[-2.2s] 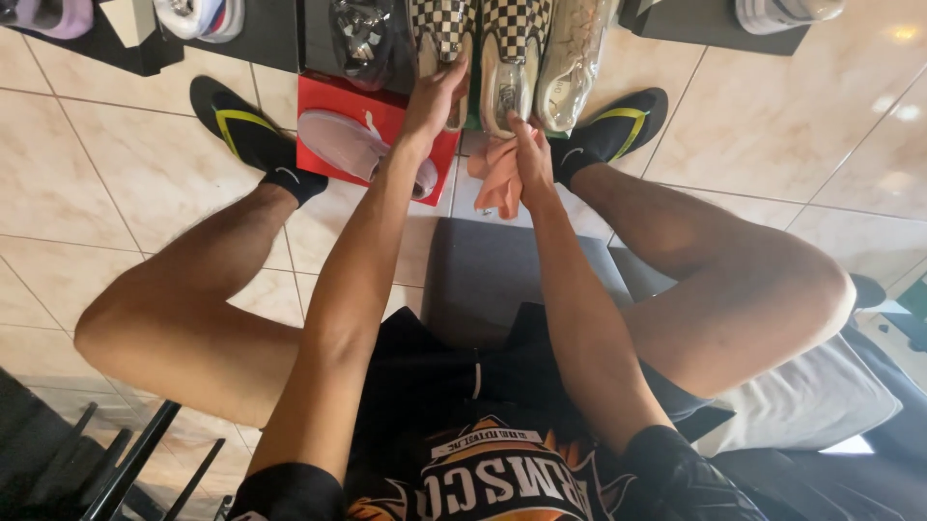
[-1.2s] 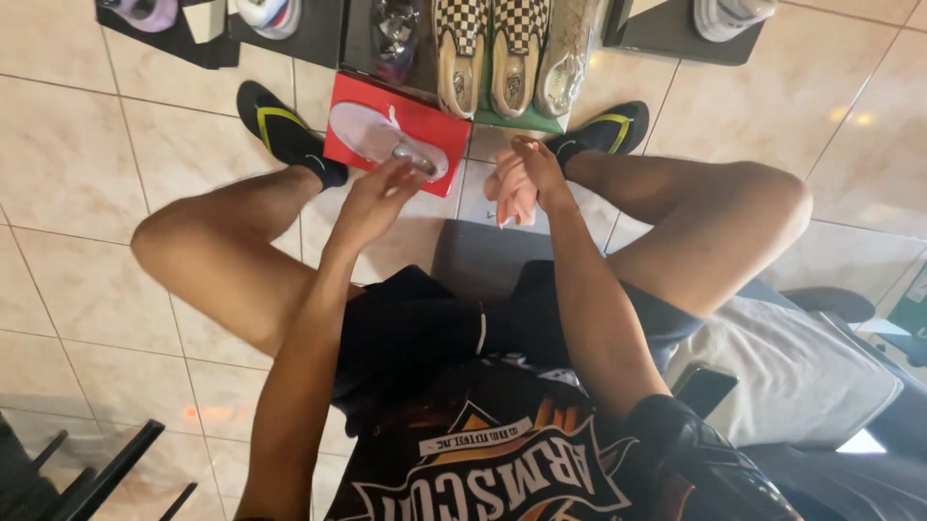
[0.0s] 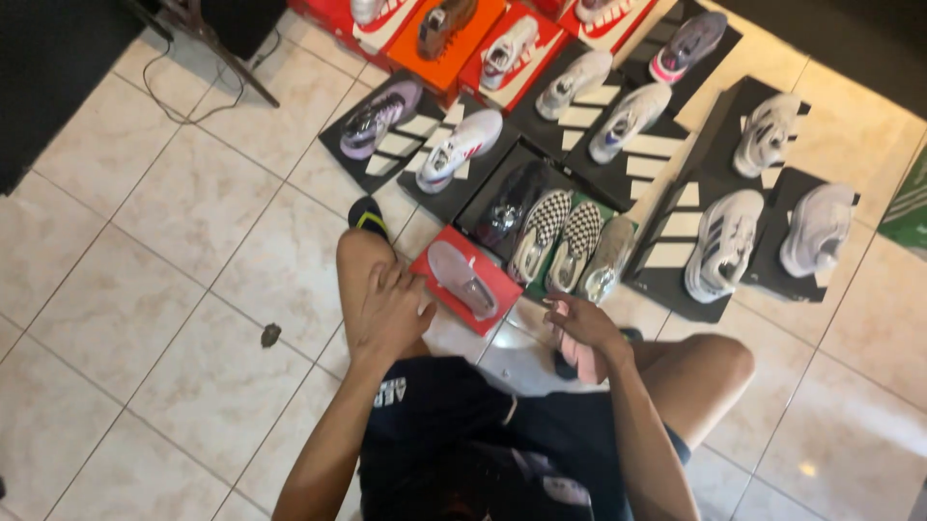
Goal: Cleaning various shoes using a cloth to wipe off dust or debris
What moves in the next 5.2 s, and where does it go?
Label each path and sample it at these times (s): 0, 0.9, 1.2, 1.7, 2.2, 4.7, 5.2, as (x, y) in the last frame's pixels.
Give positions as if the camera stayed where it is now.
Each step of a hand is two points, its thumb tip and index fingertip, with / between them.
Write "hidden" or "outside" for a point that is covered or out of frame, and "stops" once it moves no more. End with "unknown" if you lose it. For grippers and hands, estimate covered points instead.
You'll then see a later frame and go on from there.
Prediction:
pink cleaning cloth: (577, 347) (571, 169) (539, 48) outside outside outside outside
pink floral slip-on shoe: hidden hidden outside outside outside hidden (316, 177)
left hand: (436, 305)/(426, 279) (336, 9)/outside outside outside outside unknown
right hand: (549, 316)/(546, 297) (567, 115)/(562, 116) outside outside outside outside outside

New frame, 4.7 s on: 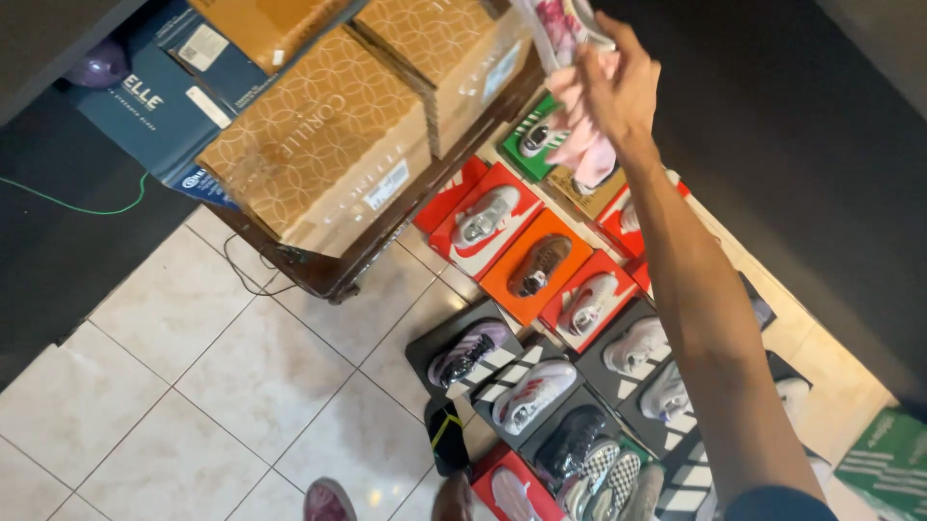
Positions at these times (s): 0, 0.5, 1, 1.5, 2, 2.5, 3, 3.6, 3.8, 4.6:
pink cleaning cloth: (582, 127) (771, 399) outside outside outside outside outside outside outside outside
pink floral slip-on shoe: hidden (416, 484) (514, 519) outside outside outside outside outside outside outside
pink floral slip-on shoe: (562, 29) (806, 274) outside outside outside outside outside outside outside (654, 509)
right hand: (586, 54)/(600, 17) (796, 338)/(812, 310) outside outside outside outside outside outside outside outside

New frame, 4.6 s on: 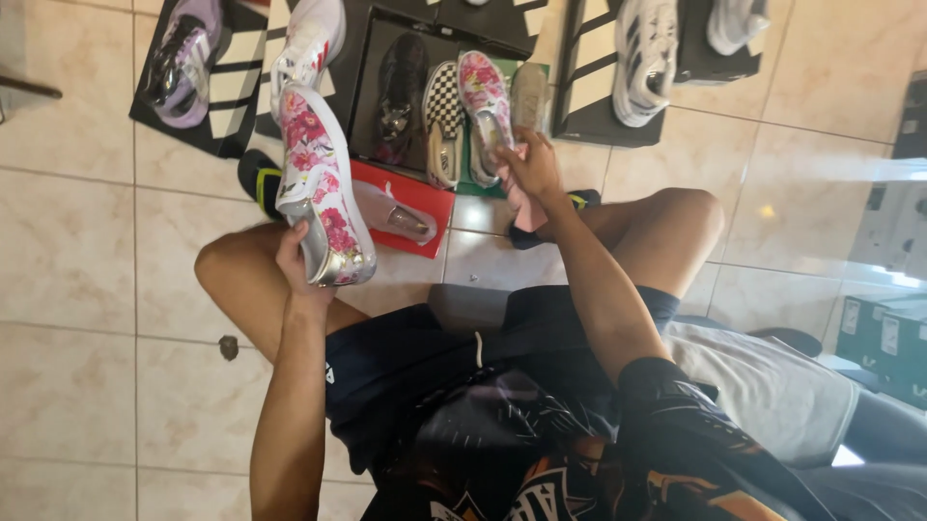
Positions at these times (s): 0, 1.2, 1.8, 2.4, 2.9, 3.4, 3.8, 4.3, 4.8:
pink cleaning cloth: (521, 195) (664, 240) (643, 200) (586, 196) (513, 207) (479, 164) (501, 141) (487, 207) (534, 132)
pink floral slip-on shoe: (322, 185) (354, 131) (397, 115) (377, 122) (426, 128) (456, 103) (470, 108) (494, 114) (474, 135)
left hand: (299, 226)/(315, 203) (323, 175)/(345, 149) (395, 192)/(401, 121) (393, 213)/(374, 102) (421, 159)/(409, 125) (491, 204)/(427, 103) (503, 205)/(468, 141) (506, 200)/(476, 126) (435, 157)/(422, 134)
right hand: (499, 151)/(511, 132) (623, 195)/(655, 207) (577, 211)/(603, 192) (532, 200)/(550, 159) (490, 207)/(500, 147) (499, 107)/(508, 31) (509, 93)/(510, 17) (515, 178)/(529, 130) (546, 66)/(551, 48)

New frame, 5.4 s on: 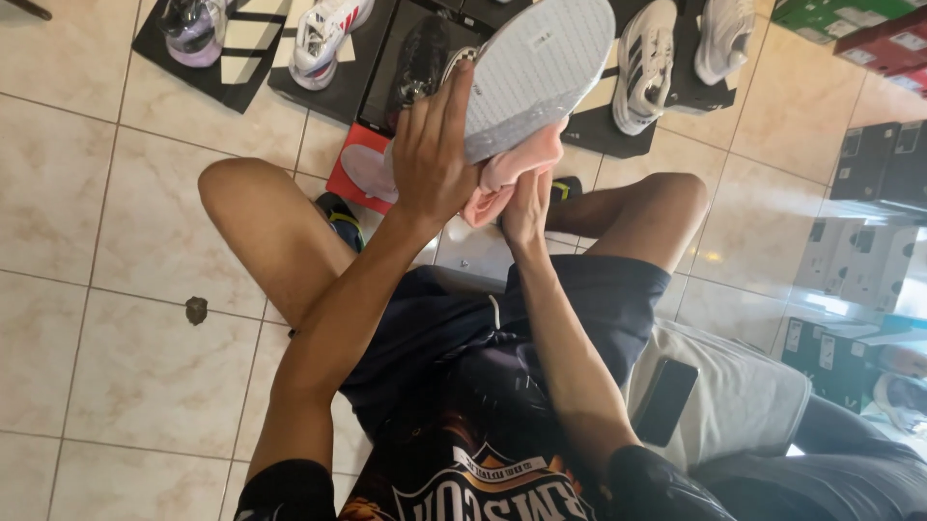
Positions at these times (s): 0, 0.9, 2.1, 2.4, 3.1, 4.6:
pink cleaning cloth: (514, 166) (554, 160) (545, 161) (542, 161) (490, 168) (478, 114)
pink floral slip-on shoe: (533, 80) (550, 98) (513, 120) (505, 130) (485, 99) (476, 193)
left hand: (489, 123)/(461, 69) (539, 174)/(479, 98) (519, 188)/(490, 97) (481, 134)/(476, 78) (421, 118)/(480, 106) (453, 147)/(473, 134)
right hand: (531, 161)/(520, 144) (590, 125)/(568, 112) (566, 117)/(547, 125) (565, 112)/(544, 113) (458, 224)/(458, 174) (475, 110)/(492, 51)

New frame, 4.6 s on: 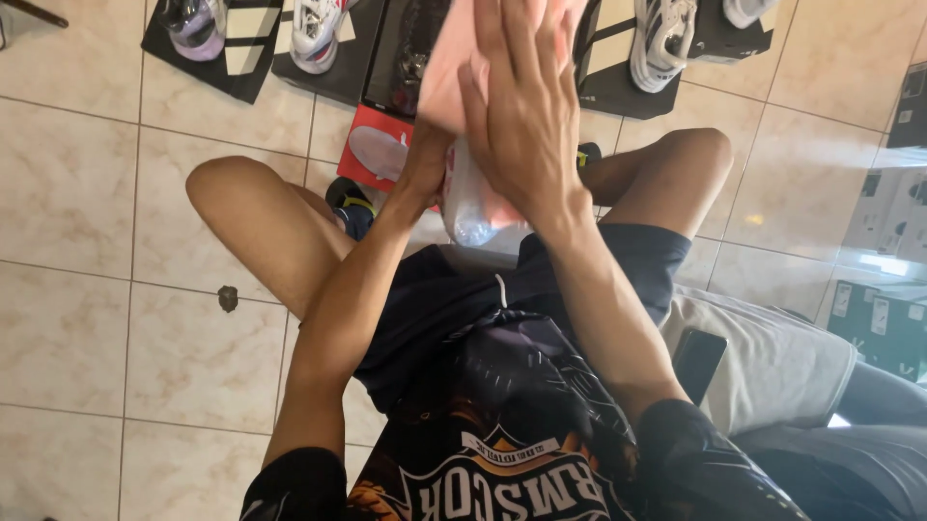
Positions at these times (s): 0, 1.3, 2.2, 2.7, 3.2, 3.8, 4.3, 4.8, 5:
pink cleaning cloth: (471, 80) (519, 115) (499, 102) (546, 164) (516, 217) (561, 146) (509, 119) (484, 182) (479, 175)
pink floral slip-on shoe: (478, 166) (493, 92) (477, 142) (444, 100) (498, 90) (467, 102) (474, 124) (417, 102) (417, 97)
left hand: (450, 117)/(474, 101) (461, 97)/(529, 95) (434, 97)/(500, 96) (409, 97)/(458, 50) (464, 104)/(453, 37) (402, 85)/(467, 56) (437, 118)/(474, 109) (360, 116)/(412, 67) (343, 105)/(387, 53)
right hand: (468, 74)/(482, 4) (481, 145)/(502, 72) (494, 90)/(507, 22) (549, 141)/(516, 123) (516, 181)/(518, 115) (511, 220)/(526, 152) (500, 34)/(498, 34) (477, 203)/(478, 143) (490, 144)/(471, 100)

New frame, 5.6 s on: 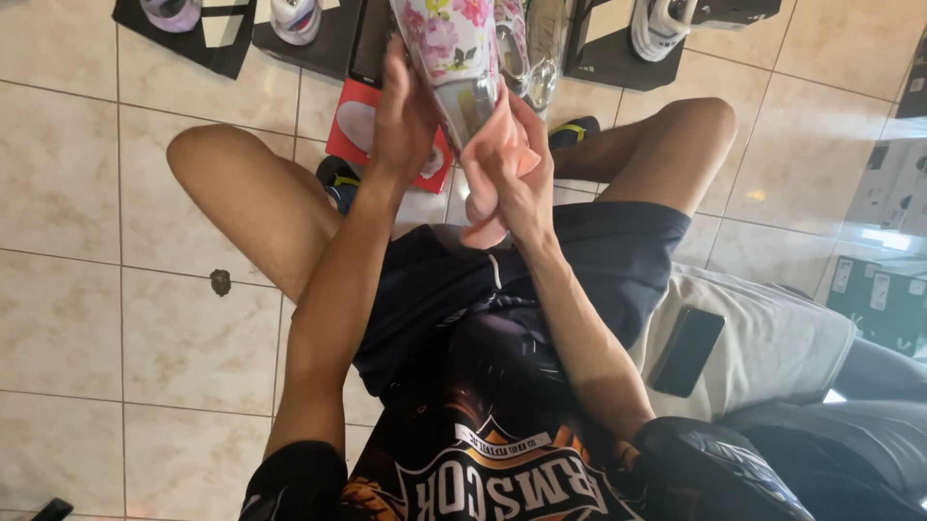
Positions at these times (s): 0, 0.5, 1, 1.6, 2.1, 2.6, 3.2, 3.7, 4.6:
pink cleaning cloth: (492, 171) (468, 203) (498, 173) (538, 140) (520, 135) (500, 138) (506, 141) (524, 195) (609, 142)
pink floral slip-on shoe: (456, 61) (441, 80) (399, 82) (395, 69) (460, 47) (463, 50) (460, 35) (462, 43) (471, 72)
pink floral slip-on shoe: (511, 41) (511, 41) (511, 41) (511, 41) outside outside outside outside (432, 135)
left hand: (397, 63)/(429, 23) (398, 77)/(472, 57) (338, 61)/(373, 18) (395, 96)/(384, 68) (478, 82)/(443, 47) (483, 76)/(438, 63) (465, 71)/(427, 53) (430, 68)/(467, 61) (383, 141)/(417, 81)
right hand: (486, 154)/(505, 99) (484, 153)/(468, 143) (491, 157)/(495, 146) (526, 99)/(541, 94) (498, 111)/(542, 72) (491, 108)/(526, 94) (509, 91)/(525, 96) (528, 153)/(522, 116) (636, 143)/(613, 108)

